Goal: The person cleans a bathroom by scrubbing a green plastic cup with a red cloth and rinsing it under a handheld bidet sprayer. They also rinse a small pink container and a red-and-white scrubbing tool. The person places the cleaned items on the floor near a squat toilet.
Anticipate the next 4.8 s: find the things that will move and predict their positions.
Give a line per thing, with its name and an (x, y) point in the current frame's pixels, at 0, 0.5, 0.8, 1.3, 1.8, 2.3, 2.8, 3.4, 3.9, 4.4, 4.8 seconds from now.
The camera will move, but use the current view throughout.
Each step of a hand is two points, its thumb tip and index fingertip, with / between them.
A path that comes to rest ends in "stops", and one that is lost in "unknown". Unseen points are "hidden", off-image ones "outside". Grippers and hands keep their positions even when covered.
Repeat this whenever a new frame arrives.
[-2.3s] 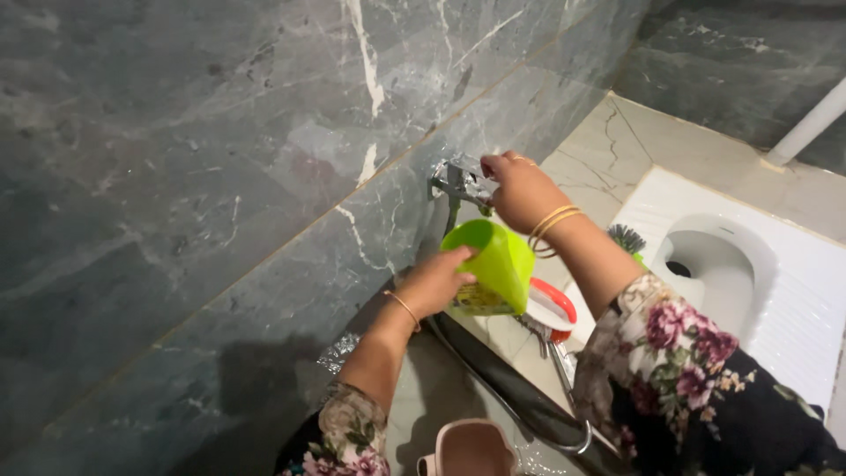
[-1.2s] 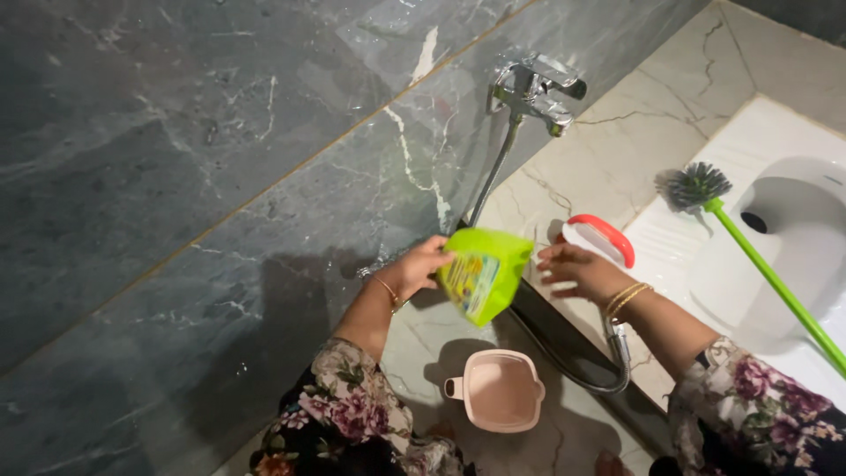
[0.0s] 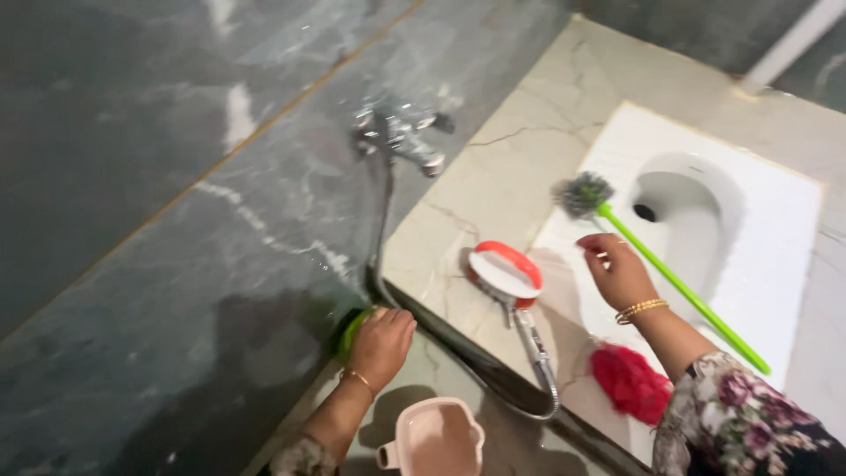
green plastic cup-shaped holder: (353, 336) (378, 347) stops
green-handled toilet brush: (658, 267) (653, 258) (643, 252) (608, 261) (539, 261) (527, 261) (542, 273) stops
red-and-white scrub brush: (506, 272) (524, 276) (493, 253) (444, 237) (417, 243) (441, 259) stops
chrome bidet sprayer with hose: (527, 332) (527, 332) (527, 332) (527, 332) (527, 332) (527, 332) (516, 314) (454, 272) (433, 287) (423, 310) (443, 339)
left hand: (412, 327)/(406, 328) (514, 282)/(534, 253) (489, 258)/(490, 233) (450, 268)/(453, 223) (430, 275)/(434, 230) (454, 299)/(453, 244) (449, 281)/(432, 252) (391, 238)/(390, 222) (379, 122)/(394, 79) (315, 253)/(324, 230) (315, 267)/(328, 240)
right hand: (586, 262)/(584, 250) (670, 310)/(683, 289) (657, 290)/(660, 289) (609, 302)/(612, 285) (564, 295)/(560, 276) (542, 300)/(543, 272) (493, 331)/(528, 312) (462, 297)/(450, 263) (446, 312)/(440, 276) (436, 330)/(426, 301) (454, 348)/(434, 321)

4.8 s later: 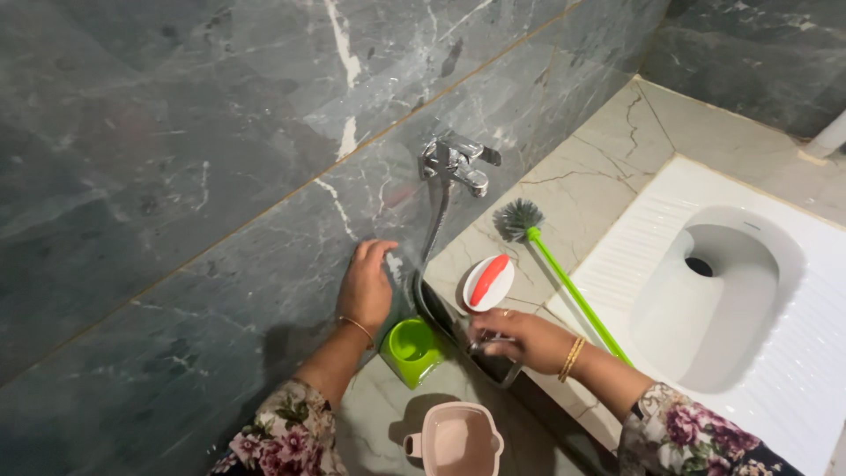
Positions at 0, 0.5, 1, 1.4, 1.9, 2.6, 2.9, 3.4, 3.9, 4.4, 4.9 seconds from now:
chrome bidet sprayer with hose: (481, 344) (553, 241) (542, 250) (544, 247) (568, 176) (481, 167) (454, 188) (486, 201) (514, 283) (541, 286) (568, 279)
left hand: (380, 264)/(394, 243) (428, 259)/(446, 236) (477, 237)/(499, 213) (505, 170)/(506, 127) (510, 73)/(510, 37) (482, 193)/(496, 173) (458, 215)/(466, 189) (449, 264)/(451, 234) (464, 271)/(471, 244) (469, 271)/(477, 252) (475, 275)/(482, 256)
right hand: (490, 352)/(474, 327) (557, 264)/(550, 232) (554, 275)/(547, 238) (565, 274)/(553, 237) (592, 221)/(594, 171) (493, 218)/(500, 172) (465, 235)/(463, 191) (488, 250)/(491, 209) (520, 315)/(520, 283) (547, 320)/(544, 290) (566, 313)/(565, 288)

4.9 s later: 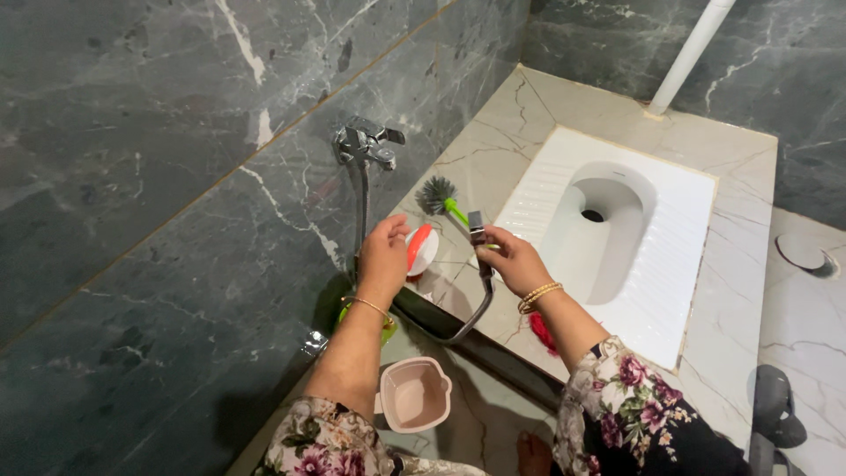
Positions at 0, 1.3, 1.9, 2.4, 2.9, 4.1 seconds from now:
green-handled toilet brush: (468, 223) (468, 223) (468, 223) (468, 223) (468, 223) (573, 165)
chrome bidet sprayer with hose: (478, 234) (485, 235) (481, 242) (487, 219) (475, 209) (552, 88)
left hand: (399, 235)/(402, 219) (486, 236)/(488, 232) (481, 239)/(489, 247) (488, 231)/(488, 230) (481, 212)/(478, 216) (550, 83)/(558, 84)
right hand: (478, 255)/(474, 235) (482, 257)/(492, 232) (502, 267)/(497, 234) (595, 261)/(594, 246) (540, 285)/(543, 274) (585, 203)/(586, 206)

